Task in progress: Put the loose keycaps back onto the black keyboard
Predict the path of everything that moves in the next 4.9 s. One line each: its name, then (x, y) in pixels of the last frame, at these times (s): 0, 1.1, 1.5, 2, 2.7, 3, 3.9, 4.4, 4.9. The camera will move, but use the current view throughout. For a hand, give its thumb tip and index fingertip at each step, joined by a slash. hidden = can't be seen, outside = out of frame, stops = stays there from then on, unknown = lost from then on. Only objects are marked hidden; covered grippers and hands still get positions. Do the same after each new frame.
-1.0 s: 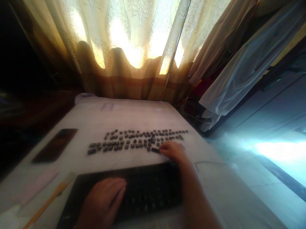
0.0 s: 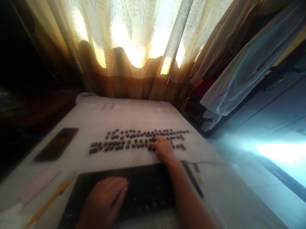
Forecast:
small black keycap: (150, 149) (150, 149) (150, 149) (150, 149) (150, 149) (150, 149) (137, 149) stops
right hand: (155, 146)/(148, 144) (149, 147)/(141, 145) (139, 155)/(132, 154) (138, 156)/(132, 154) (154, 148)/(151, 146) (153, 149)/(150, 148) (138, 150)/(138, 149) (147, 148)/(145, 148) (172, 214)/(167, 204)

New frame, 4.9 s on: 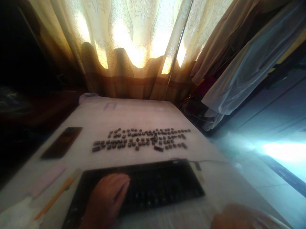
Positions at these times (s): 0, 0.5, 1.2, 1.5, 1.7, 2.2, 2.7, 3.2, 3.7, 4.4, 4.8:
long black keycap: (158, 149) (158, 149) (158, 147) (157, 150) (156, 151) (145, 188) (165, 183) (161, 187) (159, 190) (160, 192) (161, 194)
left hand: (126, 184)/(130, 181) (127, 185)/(130, 181) (130, 187)/(133, 183) (130, 189)/(133, 184) (131, 190)/(135, 182) (139, 199)/(141, 188) (139, 195)/(139, 188) (142, 211)/(146, 203) (154, 218)/(157, 195) (155, 214)/(158, 197) (156, 213)/(158, 196)

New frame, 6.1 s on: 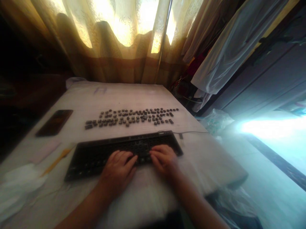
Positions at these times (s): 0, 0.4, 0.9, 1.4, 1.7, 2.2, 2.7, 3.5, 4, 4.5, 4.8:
black keyboard: (127, 152) (127, 152) (126, 153) (128, 152) (128, 152) (125, 153) (120, 155) stops
left hand: (133, 165)/(137, 158) (121, 155)/(121, 147) (81, 146)/(82, 142) (82, 148)/(83, 143) (83, 148)/(84, 143) (83, 149)/(84, 144) (110, 158)/(114, 155) (120, 166)/(125, 157) (120, 166)/(126, 156) (122, 165)/(128, 156) (123, 166)/(129, 159)
right hand: (153, 154)/(149, 154) (152, 156)/(148, 154) (168, 145)/(164, 141) (175, 142)/(174, 137) (174, 143)/(173, 138) (172, 144)/(169, 139) (169, 144)/(165, 141) (169, 144)/(165, 142) (169, 144)/(165, 142) (170, 144)/(165, 141) (172, 142)/(167, 139)

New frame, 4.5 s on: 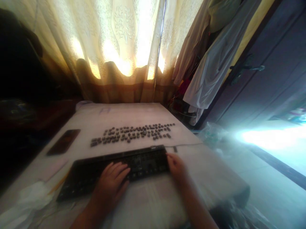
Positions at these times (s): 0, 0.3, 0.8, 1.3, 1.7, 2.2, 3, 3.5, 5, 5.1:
small black keycap: (154, 138) (154, 138) (154, 138) hidden hidden hidden (150, 158) (149, 166) stops
left hand: (124, 179)/(130, 170) (125, 180)/(131, 173) (128, 180)/(135, 175) (133, 179)/(139, 173) (133, 179)/(139, 175) (133, 178)/(139, 175) (134, 178)/(139, 175) (137, 182)/(143, 179) (148, 177)/(151, 168) (148, 177)/(151, 168)
right hand: (169, 157)/(164, 155) (171, 156)/(166, 153) (169, 140)/(165, 139) (155, 139)/(153, 139) (155, 139)/(154, 140) (155, 139)/(154, 140) (151, 157)/(149, 155) (151, 169)/(149, 166) (152, 167)/(149, 166) (152, 167)/(149, 166)

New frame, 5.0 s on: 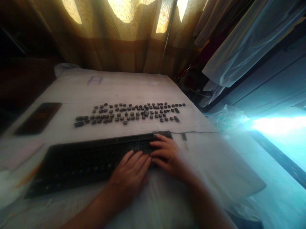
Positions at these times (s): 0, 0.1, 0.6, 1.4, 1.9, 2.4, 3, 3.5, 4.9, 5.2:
left hand: (148, 173)/(152, 160) (147, 173)/(151, 161) (145, 172)/(151, 160) (146, 174)/(151, 164) (148, 172)/(149, 162) (146, 175)/(150, 161) (144, 175)/(151, 162) (142, 176)/(147, 166) (45, 148)/(50, 140) (42, 148)/(49, 141)
right hand: (153, 158)/(150, 157) (153, 158)/(150, 157) (153, 159)/(150, 157) (152, 156)/(149, 159) (151, 155)/(147, 159) (151, 161)/(146, 159) (156, 160)/(149, 160) (161, 157)/(154, 156) (175, 145)/(169, 146) (175, 145)/(169, 146)

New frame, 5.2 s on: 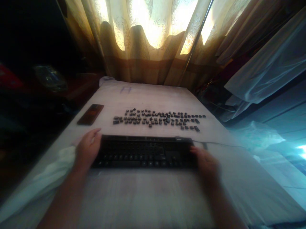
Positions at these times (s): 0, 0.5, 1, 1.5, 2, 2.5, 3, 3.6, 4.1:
left hand: (99, 133)/(100, 130) (97, 134)/(100, 130) (97, 134)/(100, 130) (99, 134)/(102, 130) (101, 135)/(104, 131) (104, 136)/(106, 131) (102, 136)/(105, 131) (122, 145)/(125, 140) (150, 155)/(157, 155)
right hand: (197, 150)/(190, 151) (198, 150)/(190, 151) (197, 150)/(190, 150) (197, 151)/(190, 151) (198, 150)/(190, 150) (197, 150)/(190, 151) (201, 150)/(193, 150) (225, 142)/(214, 140) (195, 121)/(191, 121)

